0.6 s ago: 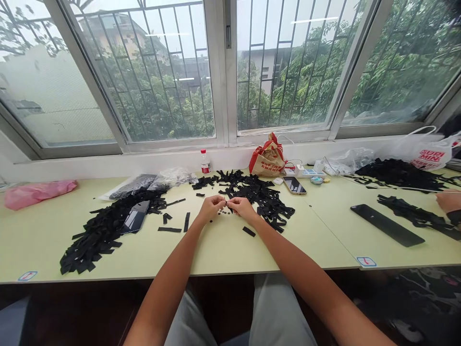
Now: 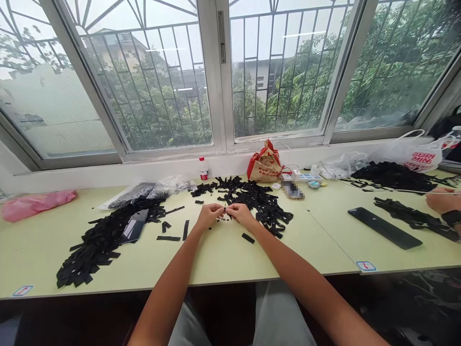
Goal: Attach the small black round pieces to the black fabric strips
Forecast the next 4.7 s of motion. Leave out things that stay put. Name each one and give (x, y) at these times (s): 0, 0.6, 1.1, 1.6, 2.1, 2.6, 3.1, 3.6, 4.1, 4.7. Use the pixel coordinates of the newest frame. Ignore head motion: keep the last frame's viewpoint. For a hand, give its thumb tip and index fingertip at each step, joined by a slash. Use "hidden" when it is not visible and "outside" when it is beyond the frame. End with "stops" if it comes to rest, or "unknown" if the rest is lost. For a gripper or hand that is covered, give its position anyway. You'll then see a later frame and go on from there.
left hand: (225, 209)/(226, 211) (225, 208)/(225, 213) (225, 208)/(225, 213) (224, 209)/(224, 214) (225, 212)/(222, 216) (225, 212)/(223, 218) (225, 210)/(222, 215) (217, 207)/(217, 211) (217, 207)/(217, 211) (202, 224)/(202, 215)
right hand: (226, 210)/(226, 213) (227, 209)/(225, 211) (226, 209)/(226, 211) (226, 210)/(225, 212) (226, 211)/(226, 215) (227, 212)/(226, 215) (228, 210)/(227, 212) (232, 204)/(233, 205) (237, 200)/(241, 191) (227, 209)/(228, 213)

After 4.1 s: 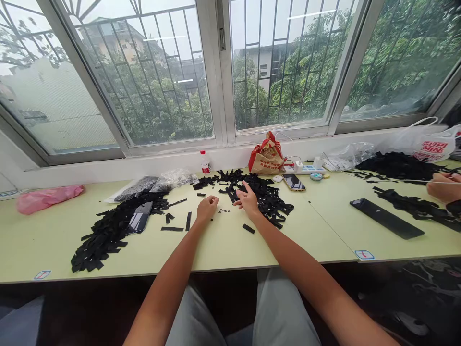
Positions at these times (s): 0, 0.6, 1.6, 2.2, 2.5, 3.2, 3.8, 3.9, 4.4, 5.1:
black fabric strip: (188, 221) hidden (227, 206) (228, 205) (228, 203) (228, 202) (229, 201) (228, 201) (224, 201) (222, 197)
left hand: (218, 198)/(218, 203) (203, 215)/(203, 207) (226, 203)/(228, 193) (216, 209)/(218, 210) (214, 220)/(217, 215) (216, 204)/(217, 205) (217, 197)/(218, 197) (219, 197)/(219, 197) (220, 199)/(222, 200) (220, 198)/(219, 192)
right hand: (237, 192)/(241, 182) (228, 201)/(229, 204) (226, 202)/(225, 203) (228, 202)/(228, 203) (228, 201)/(229, 202) (229, 204)/(229, 205) (230, 201)/(230, 201) (229, 200)/(230, 201) (224, 198)/(225, 200) (224, 196)/(223, 196)

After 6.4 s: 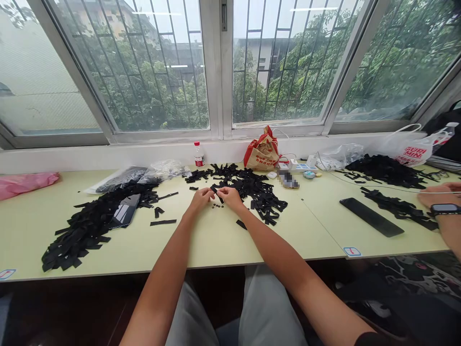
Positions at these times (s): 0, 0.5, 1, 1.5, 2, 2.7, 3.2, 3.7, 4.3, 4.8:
left hand: (213, 192)/(214, 197) (216, 193)/(214, 199) (215, 193)/(214, 198) (213, 190)/(213, 197) (213, 192)/(214, 200) (218, 199)/(217, 204) (219, 204)/(221, 205) (213, 202)/(217, 204) (215, 197)/(215, 201) (214, 193)/(215, 192)

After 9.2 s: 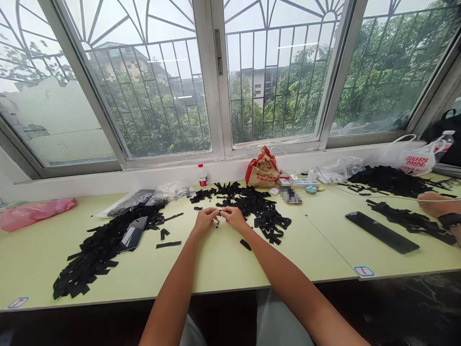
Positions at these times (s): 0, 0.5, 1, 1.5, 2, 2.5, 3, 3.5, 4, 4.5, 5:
folded black fabric strip: (164, 233) (164, 233) (164, 233) (164, 233) (167, 229) (206, 214) (212, 211) (218, 209) (225, 209) (225, 210) (228, 212)
left hand: (219, 211)/(220, 213) (219, 212)/(220, 214) (219, 210)/(219, 214) (198, 216)/(192, 211) (198, 215)/(191, 214) (203, 216)/(208, 206) (210, 210)/(213, 210) (215, 211)/(217, 210) (224, 214)/(223, 210) (226, 215)/(225, 210) (212, 213)/(214, 209)
right hand: (220, 212)/(220, 215) (221, 213)/(220, 216) (222, 211)/(221, 212) (239, 201)/(236, 201) (242, 202)/(245, 196) (237, 205)/(233, 203) (225, 207)/(223, 204) (223, 211)/(220, 208) (229, 203)/(227, 202) stops

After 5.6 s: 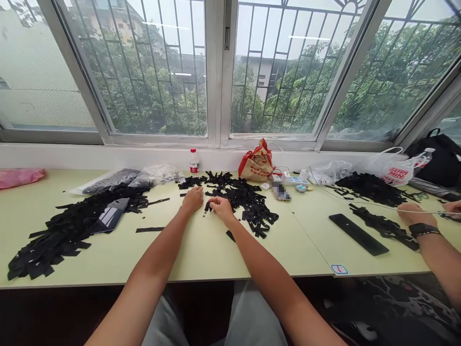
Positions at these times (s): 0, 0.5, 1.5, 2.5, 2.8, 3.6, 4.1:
left hand: (201, 194)/(206, 190) (197, 198)/(202, 195) (199, 204)/(204, 205) (200, 204)/(204, 204) (206, 199)/(207, 199) stops

